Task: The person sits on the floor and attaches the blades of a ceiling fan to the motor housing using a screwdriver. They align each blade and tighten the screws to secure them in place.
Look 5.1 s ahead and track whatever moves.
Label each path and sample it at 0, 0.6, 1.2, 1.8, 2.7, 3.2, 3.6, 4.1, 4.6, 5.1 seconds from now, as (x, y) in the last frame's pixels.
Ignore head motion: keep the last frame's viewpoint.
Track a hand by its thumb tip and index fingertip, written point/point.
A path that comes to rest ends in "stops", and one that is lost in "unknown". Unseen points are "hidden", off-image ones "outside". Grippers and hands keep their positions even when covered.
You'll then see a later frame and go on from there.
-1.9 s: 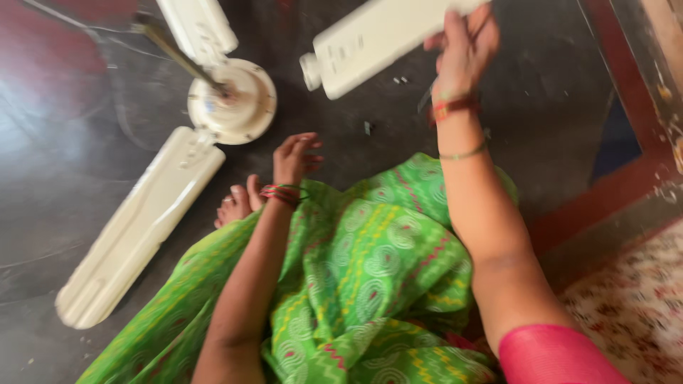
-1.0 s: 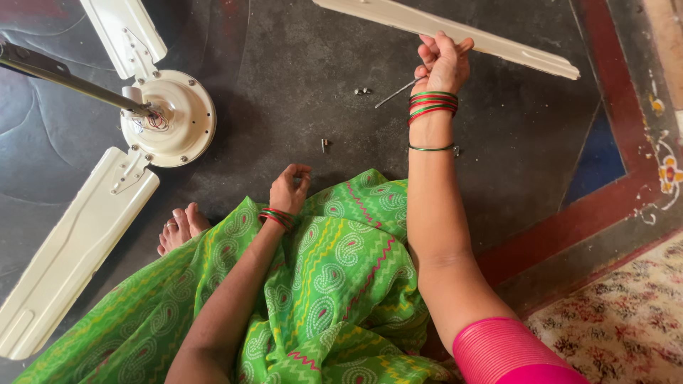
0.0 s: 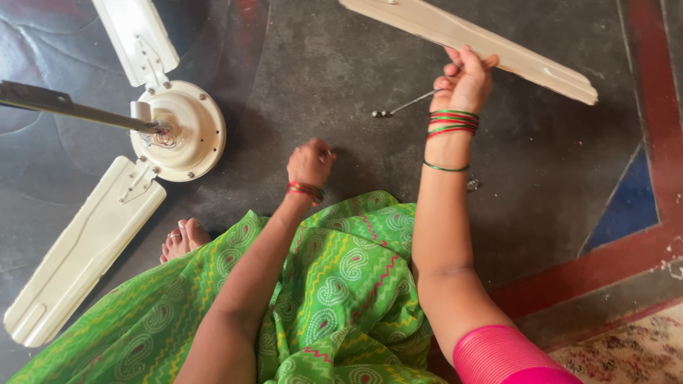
detached cream fan blade: (467, 37) (543, 52) (490, 29) (505, 33) (488, 31) (471, 4) (431, 13) (423, 24) (418, 67) (407, 87)
screwdriver with brown handle: (441, 90) (470, 85) (461, 80) (470, 79) (459, 83) (445, 83) (417, 92) (419, 99) (436, 129) (414, 142)
small metal bolt with washers: (473, 185) hidden hidden (309, 42) hidden hidden hidden hidden hidden hidden
left hand: (334, 156)/(327, 154) (393, 164)/(404, 150) (434, 196)/(448, 186) (298, 95)/(295, 75) (367, 150)/(373, 134) (331, 170)/(339, 161) (319, 167)/(331, 160) (316, 167)/(317, 157) (300, 153)/(303, 140) (296, 153)/(301, 138)
right hand: (469, 46)/(472, 51) (516, 42)/(517, 43) (488, 36)/(494, 48) (502, 36)/(508, 36) (487, 41)/(492, 41) (443, 39)/(457, 47) (406, 51)/(419, 56) (408, 61)/(421, 62) (417, 86)/(417, 92) (394, 131)/(389, 127)

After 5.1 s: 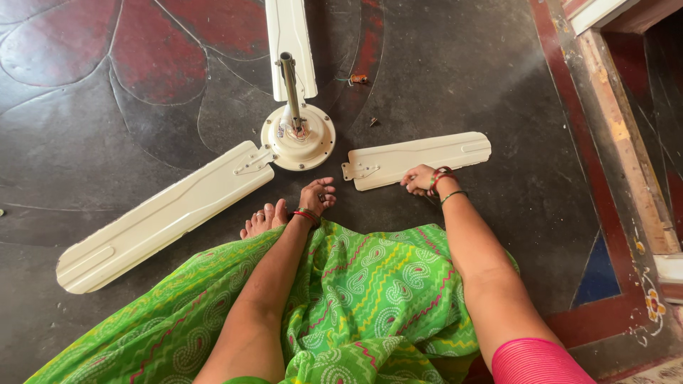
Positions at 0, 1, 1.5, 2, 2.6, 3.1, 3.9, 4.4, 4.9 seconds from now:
ceiling fan motor with rod and two blades: (298, 137) (298, 137) (298, 137) (298, 137) (298, 137) (298, 137) (289, 128) (271, 145) (266, 151)
screwdriver with brown handle: (421, 195) (386, 197) stops
left hand: (324, 190)/(331, 179) (421, 166)/(408, 144) (268, 201)/(263, 188) (264, 194)/(254, 194) (359, 145)/(357, 134) (275, 160)/(263, 148) (257, 198)/(229, 151) (229, 215)/(201, 166) (236, 187)/(197, 146)
right hand: (406, 189)/(401, 186) (368, 143)/(369, 159) (377, 131)/(375, 143) (373, 135)/(371, 145) (381, 177)/(387, 168) (370, 189)/(377, 154) (374, 182)/(380, 153) stops

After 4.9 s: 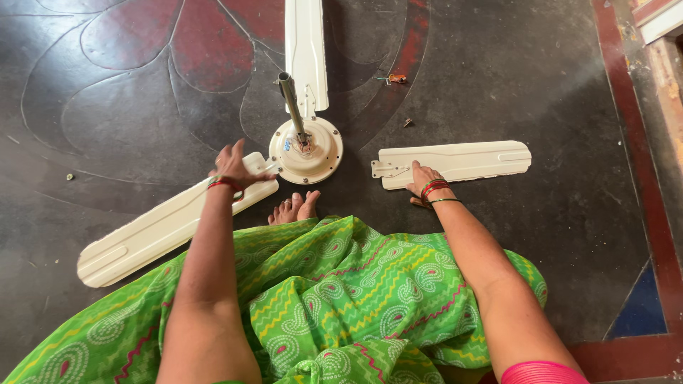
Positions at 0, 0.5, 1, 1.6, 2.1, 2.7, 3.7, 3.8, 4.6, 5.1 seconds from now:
ceiling fan motor with rod and two blades: (305, 149) (305, 150) (307, 151) (312, 155) (309, 154) (315, 157) stops
left hand: (274, 182)/(241, 139) (308, 135)/(302, 120) (314, 144)/(316, 133) (320, 150)/(316, 134) (308, 138)/(307, 128) (326, 150)/(326, 143) (325, 157)/(324, 150) (324, 157)/(325, 147) (324, 156)/(329, 137) (324, 153)/(320, 147)
right hand: (409, 187)/(417, 165) (408, 186)/(417, 165) (409, 184)/(417, 170) (408, 184)/(416, 170) (407, 185)/(415, 168) (399, 178)/(403, 167) (394, 167)/(395, 139) (392, 169)/(389, 140) (386, 142)/(396, 153) (385, 142)/(388, 149)

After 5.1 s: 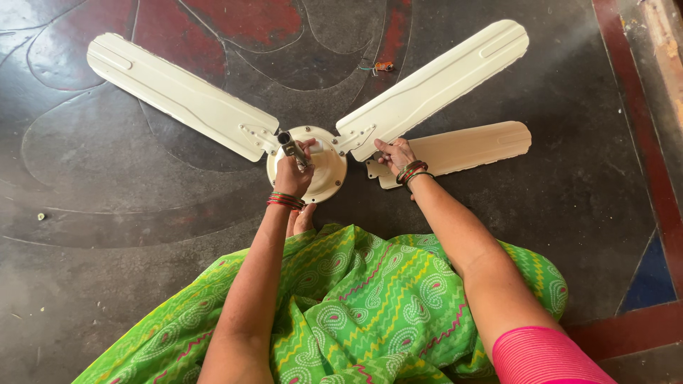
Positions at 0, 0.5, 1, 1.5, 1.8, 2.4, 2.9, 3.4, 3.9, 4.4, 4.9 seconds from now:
left hand: (311, 163)/(306, 159) (310, 163)/(307, 157) (311, 165)/(306, 158) (316, 164)/(316, 150) (316, 163)/(314, 150) (309, 164)/(302, 143) (305, 163)/(295, 140) (306, 164)/(298, 139) (303, 169)/(300, 136) (301, 169)/(294, 138) (303, 168)/(298, 145)
right hand: (376, 140)/(380, 147) (362, 151)/(368, 156) (364, 154)/(368, 153) (373, 138)/(377, 153) (373, 141)/(371, 152) (374, 143)/(376, 150) (373, 146)/(374, 151) (384, 138)/(385, 143) (422, 128)/(423, 131) (392, 168)/(395, 147) (393, 162)/(399, 152)

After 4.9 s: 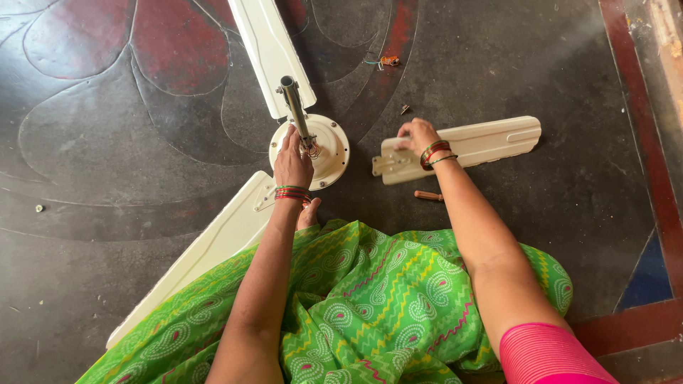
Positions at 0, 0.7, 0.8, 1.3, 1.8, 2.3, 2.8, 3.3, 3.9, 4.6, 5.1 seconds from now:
detached cream fan blade: (459, 147) (437, 145) (434, 148) (440, 152) (436, 159) (432, 179) (430, 180) (430, 183) (433, 184) (438, 185) (448, 180)
left hand: (305, 154)/(300, 130) (310, 158)/(285, 126) (312, 159)/(286, 127) (333, 170)/(330, 155) (346, 181)/(338, 145) (342, 179)/(346, 155) (348, 181)/(348, 156) (348, 172)/(346, 155) (330, 154)/(334, 151) (337, 153)/(332, 147) (336, 157)/(331, 150)
right hand: (395, 149)/(401, 138) (371, 133)/(381, 133) (368, 133)/(377, 133) (373, 134)/(384, 133) (373, 134)/(385, 137) (369, 138)/(380, 141) (385, 135)/(377, 132) (372, 137)/(361, 138) (389, 147)/(387, 138) (432, 180)/(423, 191) (427, 167)/(429, 166)

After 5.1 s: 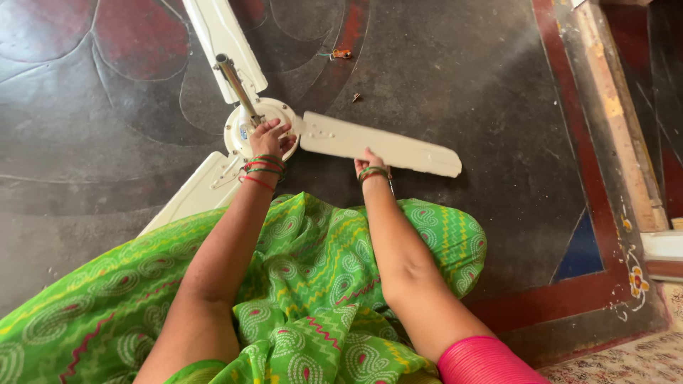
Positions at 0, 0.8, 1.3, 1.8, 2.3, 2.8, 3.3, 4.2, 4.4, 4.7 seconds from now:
detached cream fan blade: (379, 146) (402, 120) (398, 130) (395, 153) (388, 152) (387, 152) (386, 152) (389, 146) (387, 145) (393, 130)
left hand: (279, 127)/(275, 121) (269, 130)/(270, 129) (284, 141)/(287, 135) (299, 167)/(306, 142) (302, 165)/(307, 163) (294, 156)/(299, 153) (284, 153)/(288, 149) stops
right hand: (367, 141)/(370, 141) (377, 130)/(387, 126) (378, 135)/(386, 135) (379, 147)/(377, 154) (376, 160)/(380, 166) (347, 180)/(347, 131) (351, 177)/(341, 131) (349, 154)/(341, 133) (348, 153)/(342, 135) (357, 141)/(347, 127)

